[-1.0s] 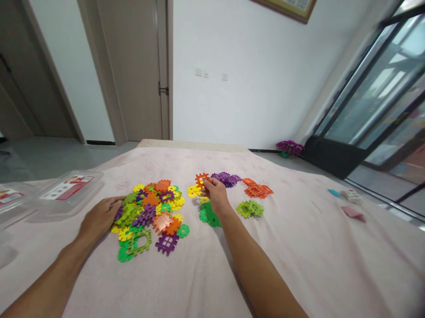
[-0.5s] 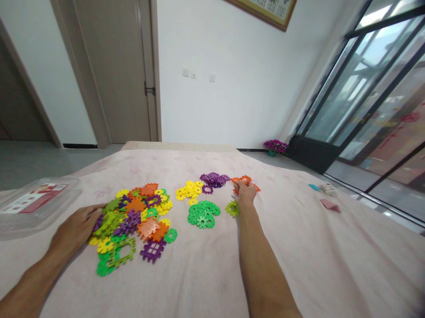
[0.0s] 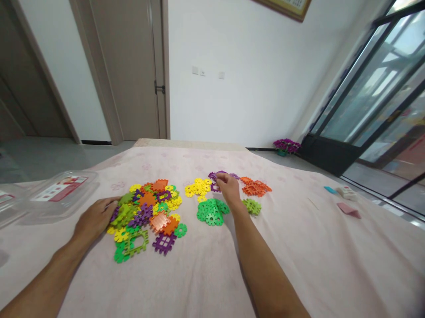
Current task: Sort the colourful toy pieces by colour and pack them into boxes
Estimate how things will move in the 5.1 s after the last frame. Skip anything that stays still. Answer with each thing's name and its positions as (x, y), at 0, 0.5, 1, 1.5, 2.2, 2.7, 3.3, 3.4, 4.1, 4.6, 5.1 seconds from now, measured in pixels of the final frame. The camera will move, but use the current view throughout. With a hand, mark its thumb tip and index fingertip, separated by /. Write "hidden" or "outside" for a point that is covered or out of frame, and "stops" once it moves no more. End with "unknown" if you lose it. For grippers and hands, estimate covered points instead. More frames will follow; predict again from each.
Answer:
yellow round gear piece: (176, 201) (176, 201) (180, 195) (189, 190) hidden hidden hidden hidden hidden hidden hidden
yellow round gear piece: hidden hidden (173, 205) (173, 205) (173, 205) (173, 205) (173, 205) (172, 204) (183, 194) hidden hidden
right hand: (218, 180)/(215, 176) (175, 204)/(181, 203) (184, 196)/(185, 198) (197, 190)/(195, 188) (170, 208)/(174, 206) (194, 188)/(193, 193) (171, 207)/(178, 206) (169, 208)/(176, 204) (182, 196)/(181, 196) (179, 208)/(176, 206) (179, 224)/(176, 215)

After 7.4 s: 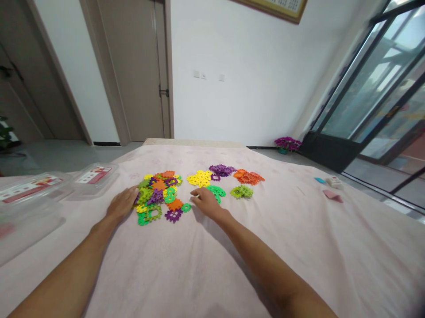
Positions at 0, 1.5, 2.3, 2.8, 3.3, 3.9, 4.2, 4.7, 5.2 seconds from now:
orange solid square piece: (175, 205) (240, 174) hidden hidden hidden hidden hidden hidden hidden
green round gear piece: (186, 208) (186, 208) (185, 206) (195, 197) hidden hidden hidden hidden hidden
green round gear piece: (170, 198) (170, 198) (170, 198) (170, 198) (170, 198) (172, 197) (175, 194) (199, 189) hidden
right hand: (193, 198)/(191, 195) (242, 175)/(242, 171) (184, 209)/(182, 207) (198, 197)/(191, 191) (190, 199)/(185, 195) (171, 201)/(178, 196) (178, 195)/(177, 194) (203, 185)/(200, 187) (176, 194)/(176, 192)

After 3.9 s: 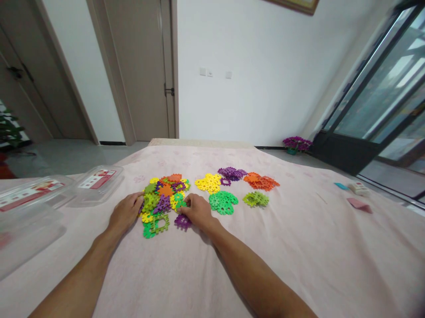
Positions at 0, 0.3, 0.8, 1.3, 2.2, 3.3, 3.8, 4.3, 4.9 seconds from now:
green round gear piece: (181, 206) (183, 202) (211, 197) hidden hidden hidden hidden hidden hidden
yellow round gear piece: hidden hidden (181, 205) (180, 204) (207, 185) hidden hidden hidden hidden
purple window square piece: (183, 222) (183, 222) (183, 222) (183, 222) (183, 222) (221, 183) hidden hidden hidden
purple toothed piece: hidden hidden (162, 205) (162, 205) (162, 205) (162, 205) (162, 205) (165, 207) (169, 211)
left hand: (141, 197)/(144, 194) (141, 197)/(144, 194) (142, 197)/(144, 194) (142, 197)/(144, 194) (142, 197)/(144, 193) (142, 197)/(145, 194) (142, 197)/(144, 194) (149, 198)/(151, 193) (152, 199)/(153, 193)
right hand: (178, 210)/(186, 204) (186, 202)/(185, 201) (214, 192)/(210, 194) (184, 202)/(184, 199) (206, 190)/(203, 182) (218, 185)/(219, 184) (221, 183)/(219, 176) (169, 210)/(162, 198) (171, 209)/(167, 205)

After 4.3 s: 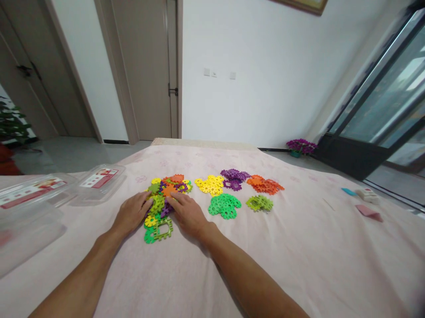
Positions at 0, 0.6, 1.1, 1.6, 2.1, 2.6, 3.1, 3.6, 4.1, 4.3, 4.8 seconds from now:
purple toothed piece: (167, 208) (170, 213) (229, 174) hidden hidden hidden hidden hidden hidden hidden hidden
purple toothed piece: hidden hidden (173, 213) (173, 213) (173, 211) (188, 192) (231, 178) hidden hidden hidden hidden
right hand: (171, 212)/(164, 200) (173, 212)/(169, 207) (229, 174)/(226, 173) (188, 198)/(184, 197) (172, 215)/(175, 205) (192, 194)/(192, 191) (231, 179)/(232, 173) (221, 182)/(220, 180) (227, 185)/(223, 182) (229, 184)/(224, 180) (181, 213)/(181, 212)

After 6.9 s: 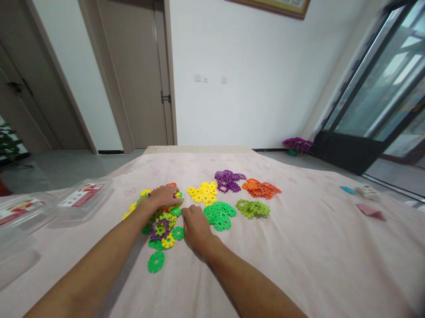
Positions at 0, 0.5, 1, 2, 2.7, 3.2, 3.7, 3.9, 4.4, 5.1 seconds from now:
heap of mixed-colour toy pieces: (154, 222) (154, 227) (154, 229) (150, 232) stops
yellow round gear piece: hidden hidden hidden (167, 209) (166, 212) (198, 190) hidden hidden hidden hidden
lime toothed piece: hidden hidden hidden hidden hidden (169, 210) (168, 210) (168, 210) (200, 191) hidden
orange solid square piece: hidden hidden (149, 214) (145, 222) stops
right hand: (187, 218)/(182, 217) (178, 221)/(177, 216) (171, 227)/(172, 218) (194, 205)/(188, 204) (166, 215)/(165, 214) (197, 192)/(194, 185) unknown

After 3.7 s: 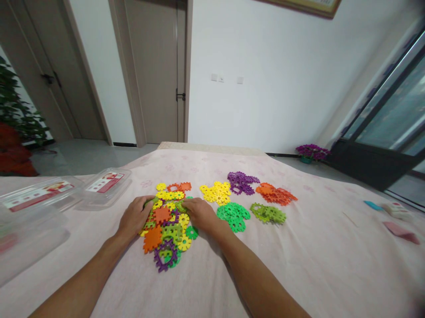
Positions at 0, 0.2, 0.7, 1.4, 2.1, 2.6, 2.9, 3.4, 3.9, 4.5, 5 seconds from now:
lime toothed piece: (182, 206) (182, 206) (214, 190) hidden hidden hidden hidden hidden hidden hidden hidden
green round gear piece: (189, 199) (189, 199) (189, 199) (189, 199) (190, 202) (220, 212) hidden hidden hidden hidden hidden
orange solid square piece: (161, 215) (161, 215) (161, 215) (161, 215) (161, 215) (161, 215) (161, 215) (162, 215) (215, 190) (266, 189) (266, 189)

